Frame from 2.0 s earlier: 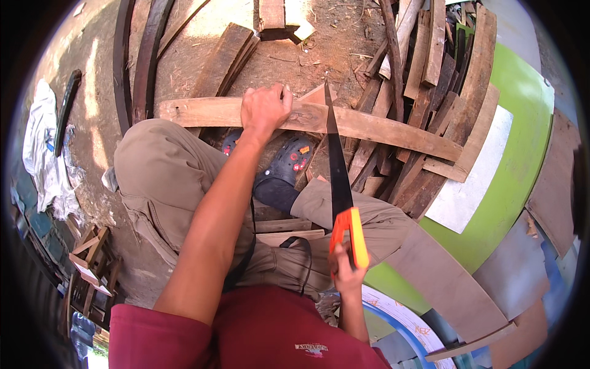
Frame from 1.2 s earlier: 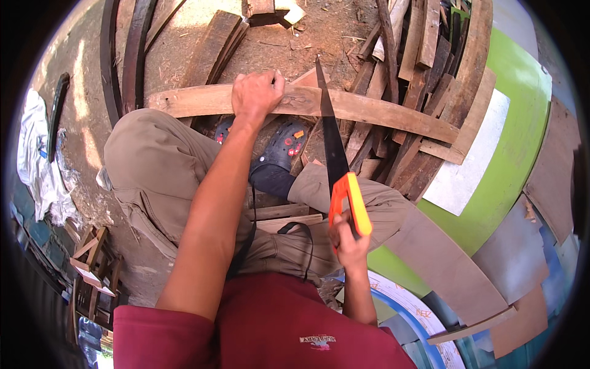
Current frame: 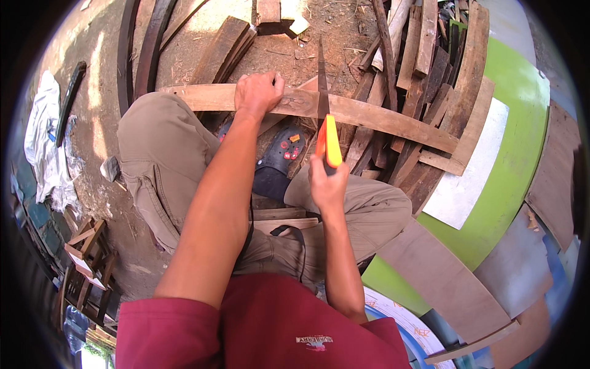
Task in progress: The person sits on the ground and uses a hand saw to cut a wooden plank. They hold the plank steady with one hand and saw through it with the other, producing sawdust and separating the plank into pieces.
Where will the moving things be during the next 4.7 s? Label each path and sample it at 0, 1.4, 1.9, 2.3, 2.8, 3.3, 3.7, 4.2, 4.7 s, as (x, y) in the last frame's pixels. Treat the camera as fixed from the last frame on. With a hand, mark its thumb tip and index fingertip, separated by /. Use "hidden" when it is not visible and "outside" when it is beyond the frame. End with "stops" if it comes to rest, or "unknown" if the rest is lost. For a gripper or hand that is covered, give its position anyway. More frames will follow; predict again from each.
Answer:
hand saw with orange and yellow handle: (324, 109) (351, 173) (365, 160) (365, 167) (372, 174) (367, 170) (363, 162) (360, 169) (369, 177)
long light-brown wooden plank: (306, 103) (328, 104) (338, 100) (345, 94) (349, 83) (350, 94) (345, 100) (348, 102) (349, 119)
left hand: (280, 81)/(270, 84) (278, 73)/(262, 80) (299, 110)/(291, 79) (281, 92)/(286, 74) (294, 84)/(287, 60) (290, 97)/(288, 72) (289, 108)/(288, 75) (300, 115)/(288, 82) (298, 132)/(293, 97)
right hand: (314, 162)/(314, 173) (333, 221)/(330, 220) (346, 200)/(341, 195) (345, 201)/(343, 198) (350, 209)/(346, 202) (349, 202)/(346, 198) (344, 198)/(342, 195) (338, 198)/(337, 198) (346, 212)/(343, 212)

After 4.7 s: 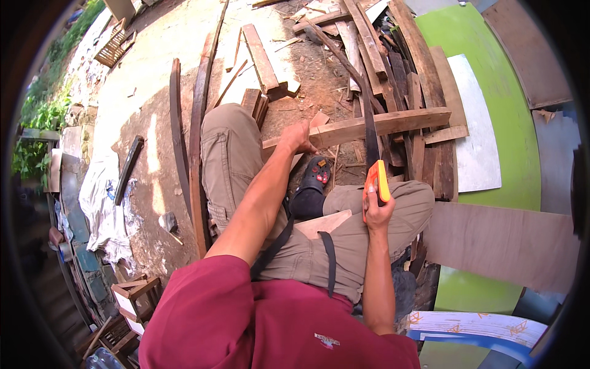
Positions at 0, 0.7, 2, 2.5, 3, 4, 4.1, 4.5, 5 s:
hand saw with orange and yellow handle: (372, 149) (376, 150) (373, 148) (373, 151) (398, 158) (388, 161) (373, 160) (334, 164) (330, 167)
long light-brown wooden plank: (348, 130) (351, 128) (354, 131) (353, 133) (343, 132) (343, 124) (341, 125) (328, 129) (321, 134)
left hand: (316, 153)/(304, 130) (313, 143)/(308, 129) (308, 146)/(306, 126) (307, 154)/(303, 129) (336, 144)/(336, 122) (337, 122)/(319, 109) (321, 116)/(306, 112) (288, 126)/(279, 132) (285, 126)/(280, 136)
right hand: (369, 187)/(368, 191) (369, 182)/(369, 186) (367, 183)/(366, 187) (365, 182)/(366, 187) (379, 190)/(375, 193) (371, 194)/(371, 198) (360, 196)/(362, 199) (337, 204)/(342, 193) (332, 213)/(338, 207)

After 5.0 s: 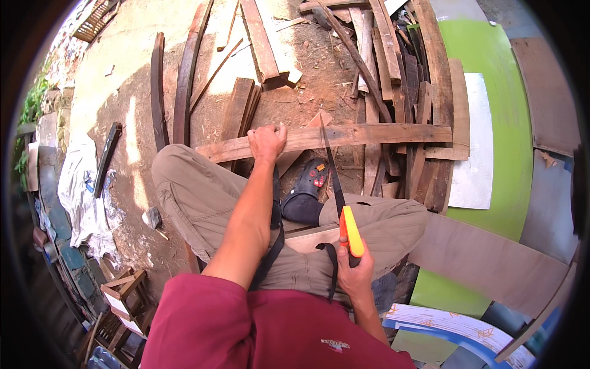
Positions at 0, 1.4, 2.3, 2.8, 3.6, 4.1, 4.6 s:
hand saw with orange and yellow handle: (338, 196) (337, 210) (325, 158) (337, 211) (343, 221) (324, 143) (321, 124)
right hand: (337, 246)/(343, 239) (337, 259)/(342, 258) (331, 201)/(329, 204) (336, 248)/(335, 246) (343, 263)/(341, 262) (325, 182)/(326, 187) (320, 159)/(320, 162)

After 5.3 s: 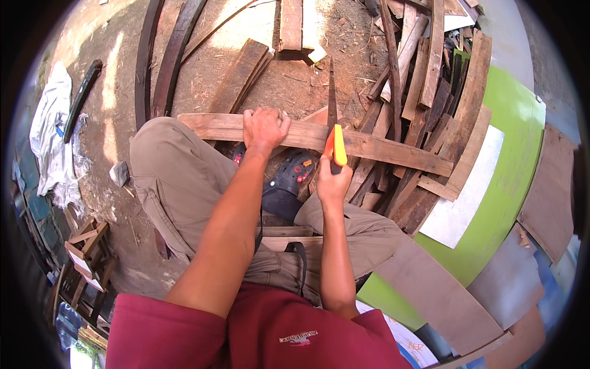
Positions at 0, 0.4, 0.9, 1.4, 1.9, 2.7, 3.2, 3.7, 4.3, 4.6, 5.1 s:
hand saw with orange and yellow handle: (332, 120) (329, 222) (331, 129) (330, 138) (327, 232) (327, 217) (323, 198) (354, 225) (361, 209) (372, 211) (368, 207)
long light-brown wooden plank: (313, 136) (312, 134) (313, 133) (315, 138) (316, 136) (310, 136) (312, 133) (334, 130) (350, 119) (353, 110) (361, 119)
left hand: (286, 116)/(276, 120) (283, 115)/(273, 118) (285, 112)/(275, 117) (282, 118)/(274, 121) (279, 116)/(270, 120) (281, 119)/(273, 123) (284, 112)/(274, 116) (293, 112)/(277, 99) (288, 123)/(307, 97) (299, 112)/(298, 86) (310, 124)/(295, 103)
right hand: (323, 163)/(320, 170) (317, 271)/(317, 270) (318, 179)/(317, 187) (318, 184)/(316, 193) (317, 278)/(316, 281) (316, 270)/(315, 275) (305, 247)/(305, 251) (339, 271)/(341, 268) (343, 246)/(343, 235) stops

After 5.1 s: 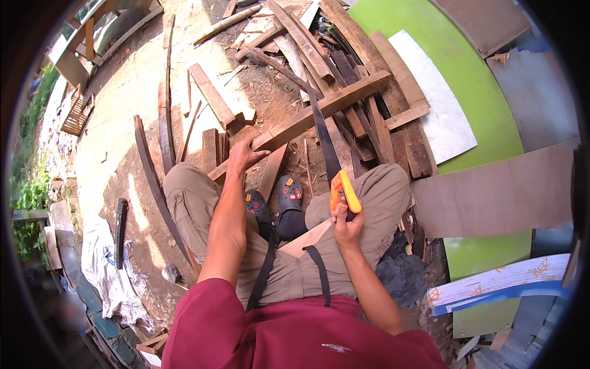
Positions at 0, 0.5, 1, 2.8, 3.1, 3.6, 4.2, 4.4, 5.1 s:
hand saw with orange and yellow handle: (332, 162) (323, 168) (298, 172) (286, 145) (299, 167) (288, 146) (292, 160) (295, 166) (330, 151)
long light-brown wooden plank: (299, 124) (305, 134) (295, 135) (290, 150) (283, 148) (287, 149) (285, 160) (285, 158) (305, 139)
left hand: (269, 152)/(253, 147) (276, 152)/(261, 157) (258, 140)/(254, 150) (257, 150)/(256, 161) (255, 150)/(254, 160) (257, 151)/(256, 162) (260, 156)/(259, 164) (260, 155)/(258, 164) (263, 145)/(252, 148)
right hand: (342, 205)/(341, 200) (335, 210)/(337, 203) (312, 207)/(322, 197) (306, 180)/(312, 188) (315, 200)/(322, 208) (306, 170)/(311, 178) (297, 193)/(303, 202) (298, 199)/(304, 207) (334, 189)/(337, 197)

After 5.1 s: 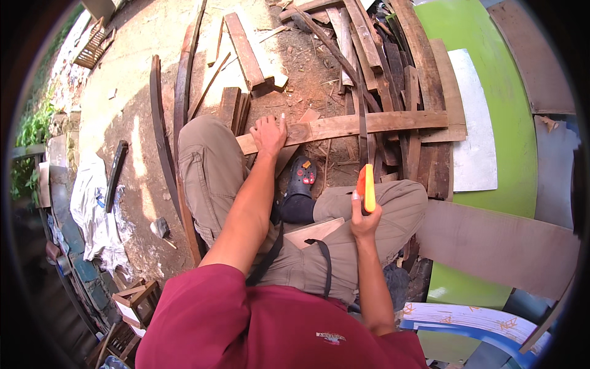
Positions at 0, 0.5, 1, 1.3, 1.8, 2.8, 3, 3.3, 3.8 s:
hand saw with orange and yellow handle: (363, 152) (375, 150) (378, 148) (376, 148) (373, 143) (381, 159) (385, 156) (382, 155) (337, 158)
long light-brown wooden plank: (336, 126) (336, 125) (332, 114) (336, 113) (336, 109) (347, 124) (347, 124) (341, 113) (322, 107)
left hand: (289, 120)/(276, 119) (293, 142)/(300, 118) (292, 132)/(294, 112) (300, 129)/(290, 112) (298, 129)/(288, 109) (302, 147)/(299, 123) (301, 144)/(299, 124) (300, 134)/(296, 115) (300, 120)/(286, 109)
right hand: (356, 194)/(355, 202) (360, 183)/(358, 191) (363, 182)/(358, 191) (362, 183)/(357, 191) (359, 178)/(358, 189) (365, 191)/(362, 200) (366, 189)/(364, 198) (363, 190)/(362, 196) (336, 200)/(340, 208)

